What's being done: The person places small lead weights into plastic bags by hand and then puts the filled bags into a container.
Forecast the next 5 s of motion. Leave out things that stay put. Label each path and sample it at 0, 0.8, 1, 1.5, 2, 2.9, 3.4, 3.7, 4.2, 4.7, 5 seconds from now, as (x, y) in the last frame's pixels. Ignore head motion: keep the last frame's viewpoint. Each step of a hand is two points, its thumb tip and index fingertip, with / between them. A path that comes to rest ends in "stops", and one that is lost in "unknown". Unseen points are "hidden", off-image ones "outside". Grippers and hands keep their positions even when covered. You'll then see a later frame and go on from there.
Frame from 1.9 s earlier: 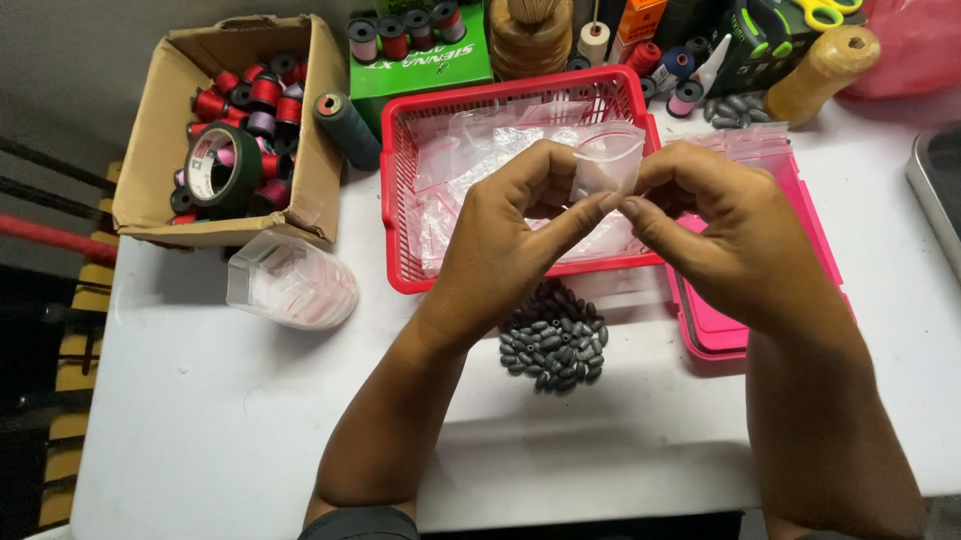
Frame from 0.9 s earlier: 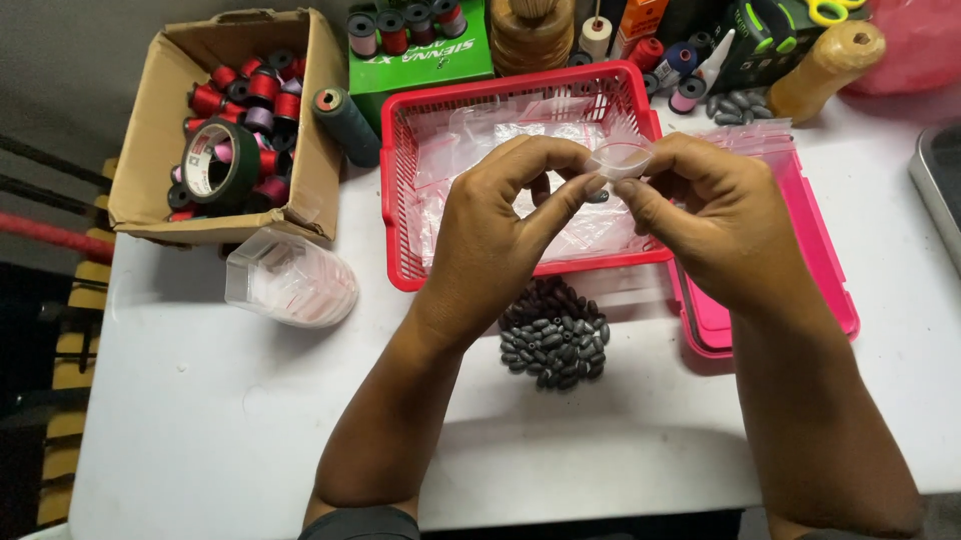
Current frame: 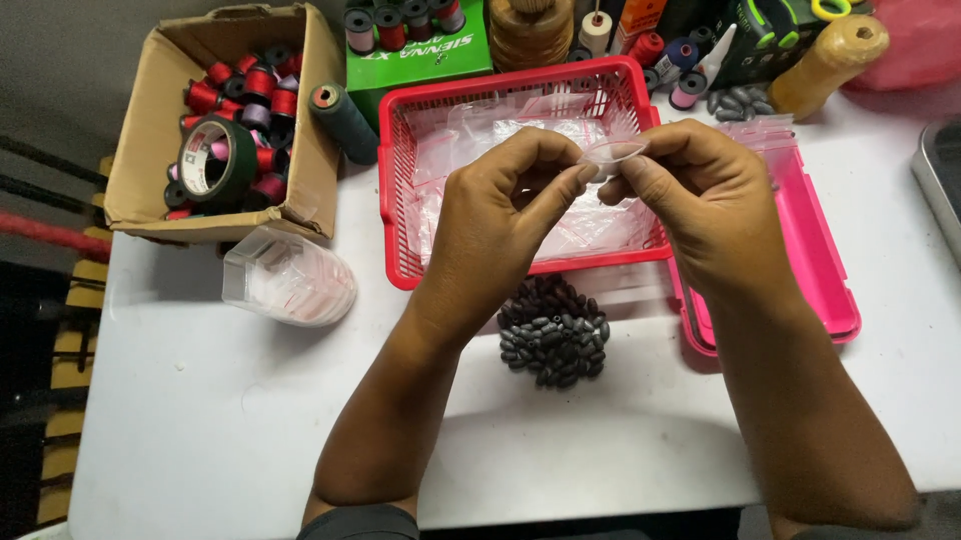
small zip bag with a lead weight: (608, 162) (606, 169) (608, 167) (604, 169) (606, 171) (598, 196) (601, 191) (605, 194) (604, 199) (572, 158) (607, 155)
left hand: (592, 174)/(583, 178) (588, 176)/(579, 183) (596, 180)/(590, 172) (587, 167)/(594, 177) (598, 182)/(595, 174) (595, 190)/(592, 191) (594, 187)/(596, 185) (598, 190)/(600, 190) (599, 193)/(603, 194) (564, 157)/(563, 166) (594, 179)/(604, 148)
right hand: (622, 164)/(621, 158) (618, 178)/(617, 167) (623, 170)/(622, 169) (626, 166)/(622, 160) (618, 165)/(617, 167) (615, 187)/(609, 188) (621, 183)/(616, 183) (624, 185)/(622, 187) (619, 189)/(617, 193) (651, 157)/(622, 147) (603, 188)/(597, 169)

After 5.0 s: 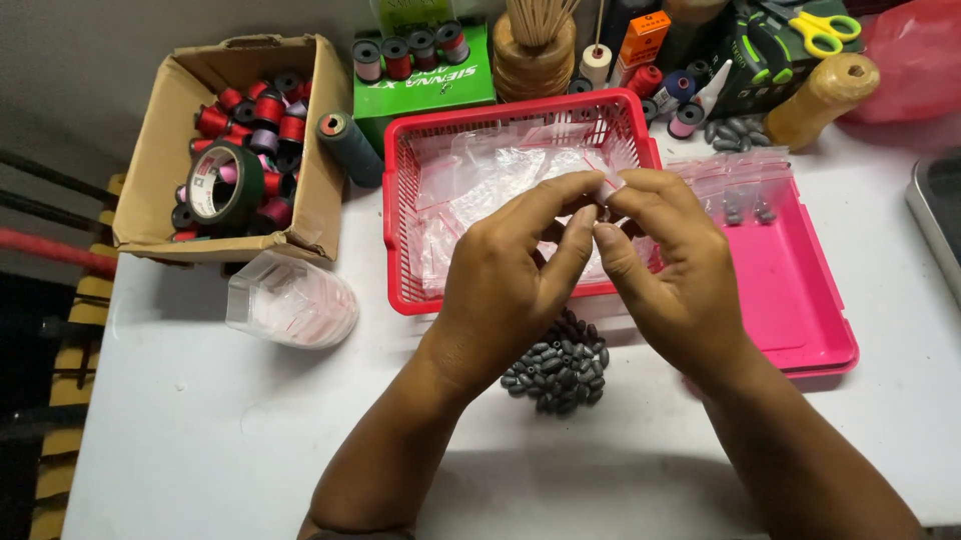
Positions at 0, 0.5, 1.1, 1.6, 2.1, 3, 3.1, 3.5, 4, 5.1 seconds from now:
small zip bag with a lead weight: (605, 195) (604, 212) (610, 209) (618, 222) (620, 224) (626, 243) (621, 248) (638, 247) (638, 254) (727, 197)
left hand: (592, 219)/(602, 189) (587, 206)/(583, 183) (602, 214)/(605, 208) (612, 229)/(615, 220) (607, 230)/(606, 229) (611, 246)/(614, 234) (608, 247)/(610, 229) (602, 271)/(601, 266) (573, 262)/(561, 225) (570, 263)/(561, 230)
right hand: (601, 225)/(595, 205) (623, 210)/(605, 204) (615, 215)/(617, 195) (618, 222)/(625, 219) (621, 223)/(625, 220) (601, 247)/(619, 250) (601, 257)/(609, 260) (631, 256)/(631, 260) (650, 248)/(677, 279) (728, 186)/(717, 219)

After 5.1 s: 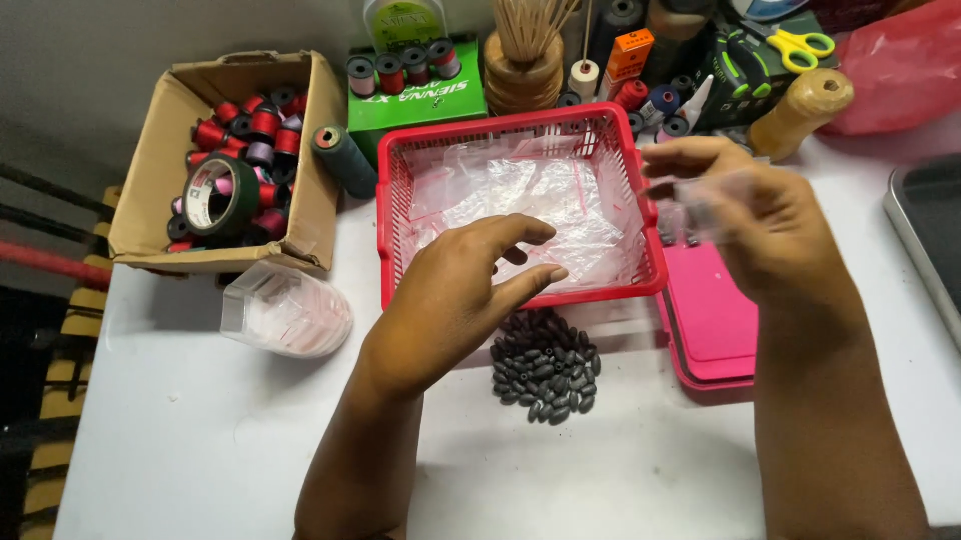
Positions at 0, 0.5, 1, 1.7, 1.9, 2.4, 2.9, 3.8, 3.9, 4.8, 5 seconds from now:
small zip bag with a lead weight: (709, 207) (637, 229) (673, 218) (818, 187) (741, 158) (752, 200) stops
left hand: (560, 271)/(551, 240) (558, 274)/(553, 241) (555, 274)/(547, 240) (559, 282)/(554, 246) (571, 294)/(570, 254) (533, 269)/(522, 258) (537, 264)/(512, 281) stops
right hand: (709, 197)/(700, 228) (643, 221)/(635, 234) (681, 202)/(652, 207) (761, 174)/(744, 203) (730, 157)/(730, 174) (740, 210)/(741, 216) (758, 208)/(753, 210) (745, 219)/(732, 214) (742, 219)/(730, 213) (748, 216)/(728, 206) (748, 215)/(731, 203)

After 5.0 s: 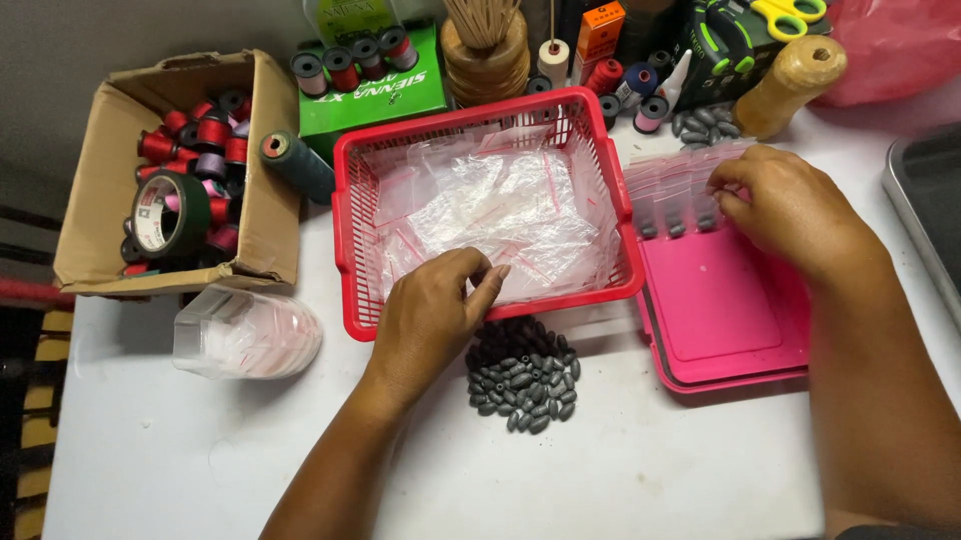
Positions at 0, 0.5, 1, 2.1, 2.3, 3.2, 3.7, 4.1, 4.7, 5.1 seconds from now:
small empty clear zip bag: hidden hidden hidden hidden hidden (460, 319) (542, 314) (567, 314) (563, 311) (557, 305)
left hand: (502, 273)/(480, 290) (502, 274)/(481, 291) (500, 277)/(480, 293) (249, 329)/(248, 317) (230, 329)/(220, 308) (478, 323)/(469, 283) (548, 335)/(533, 267) (547, 313)/(547, 297) (547, 320)/(542, 292) (540, 315)/(537, 284)
right hand: (732, 202)/(715, 189) (737, 199)/(717, 186) (718, 208)/(712, 192) (661, 294)/(654, 290) (664, 293)/(657, 288) (603, 333)/(595, 303) (567, 313)/(550, 311) (559, 323)/(554, 342) (564, 328)/(556, 295) (579, 326)/(579, 292)

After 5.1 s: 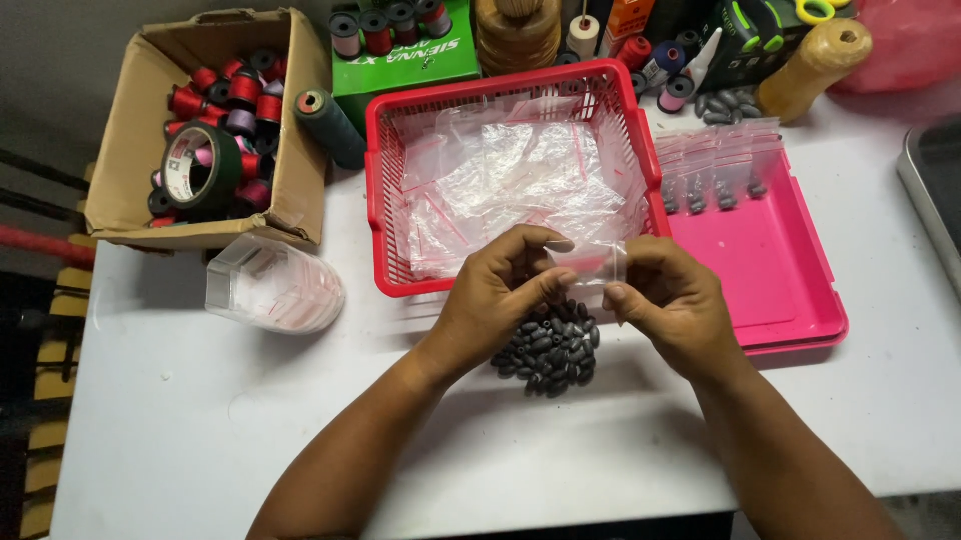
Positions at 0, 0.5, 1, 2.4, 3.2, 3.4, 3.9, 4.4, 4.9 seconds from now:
small empty clear zip bag: (587, 266) (587, 279) (588, 292) (607, 271) (584, 272) (583, 288) (595, 293) (614, 285) (641, 250)
left hand: (573, 273)/(569, 244) (575, 267)/(576, 263) (579, 274)/(579, 282) (590, 280)/(589, 303) (592, 296)/(575, 222) (600, 307)/(602, 255) (592, 312)/(587, 226) (584, 307)/(569, 203) (587, 312)/(574, 202)
right hand: (607, 288)/(608, 255) (595, 292)/(578, 286) (570, 317)/(550, 293) (611, 284)/(580, 269) (603, 284)/(588, 273) (601, 288)/(581, 296) (601, 284)/(586, 288) (614, 276)/(591, 281) (614, 277)/(605, 240)

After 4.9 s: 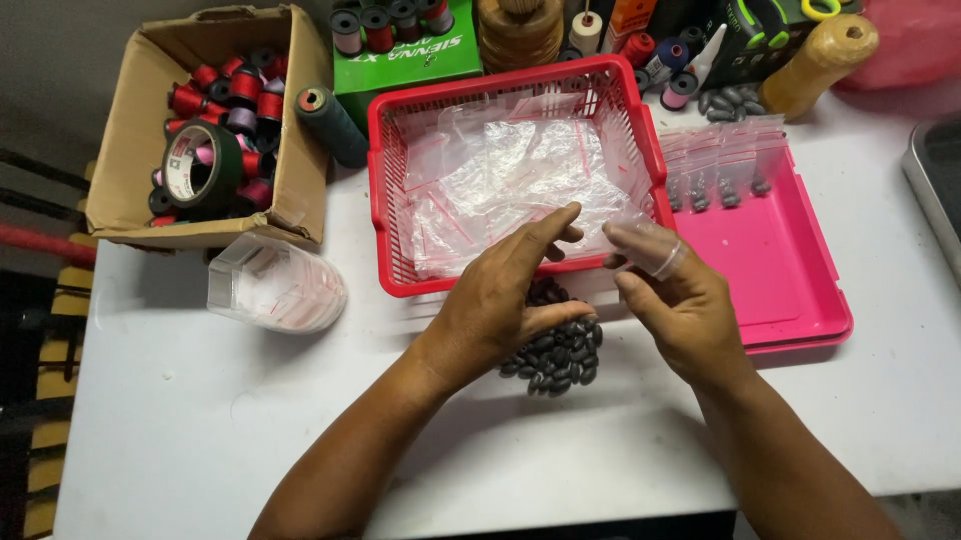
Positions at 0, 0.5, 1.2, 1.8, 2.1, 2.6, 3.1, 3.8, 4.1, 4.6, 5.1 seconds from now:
small empty clear zip bag: (646, 247) (626, 266) (641, 246) (607, 286) (604, 303) (574, 324) (625, 267) (601, 284) (601, 313) (552, 269) (482, 218)
left hand: (592, 310)/(578, 199) (595, 315)/(578, 199) (608, 329)/(600, 223) (607, 325)/(617, 241) (613, 305)/(619, 269) (608, 326)/(595, 341) (611, 328)/(592, 221) (615, 334)/(617, 249) (608, 295)/(614, 276) (535, 234)/(584, 266) (466, 192)/(512, 197)
right hand: (619, 275)/(609, 237) (601, 285)/(595, 252) (618, 275)/(607, 244) (622, 277)/(583, 297) (660, 282)/(569, 300) (579, 366)/(572, 334) (615, 298)/(598, 268) (641, 274)/(575, 290) (679, 296)/(555, 314) (602, 322)/(635, 265) (596, 313)/(591, 302)

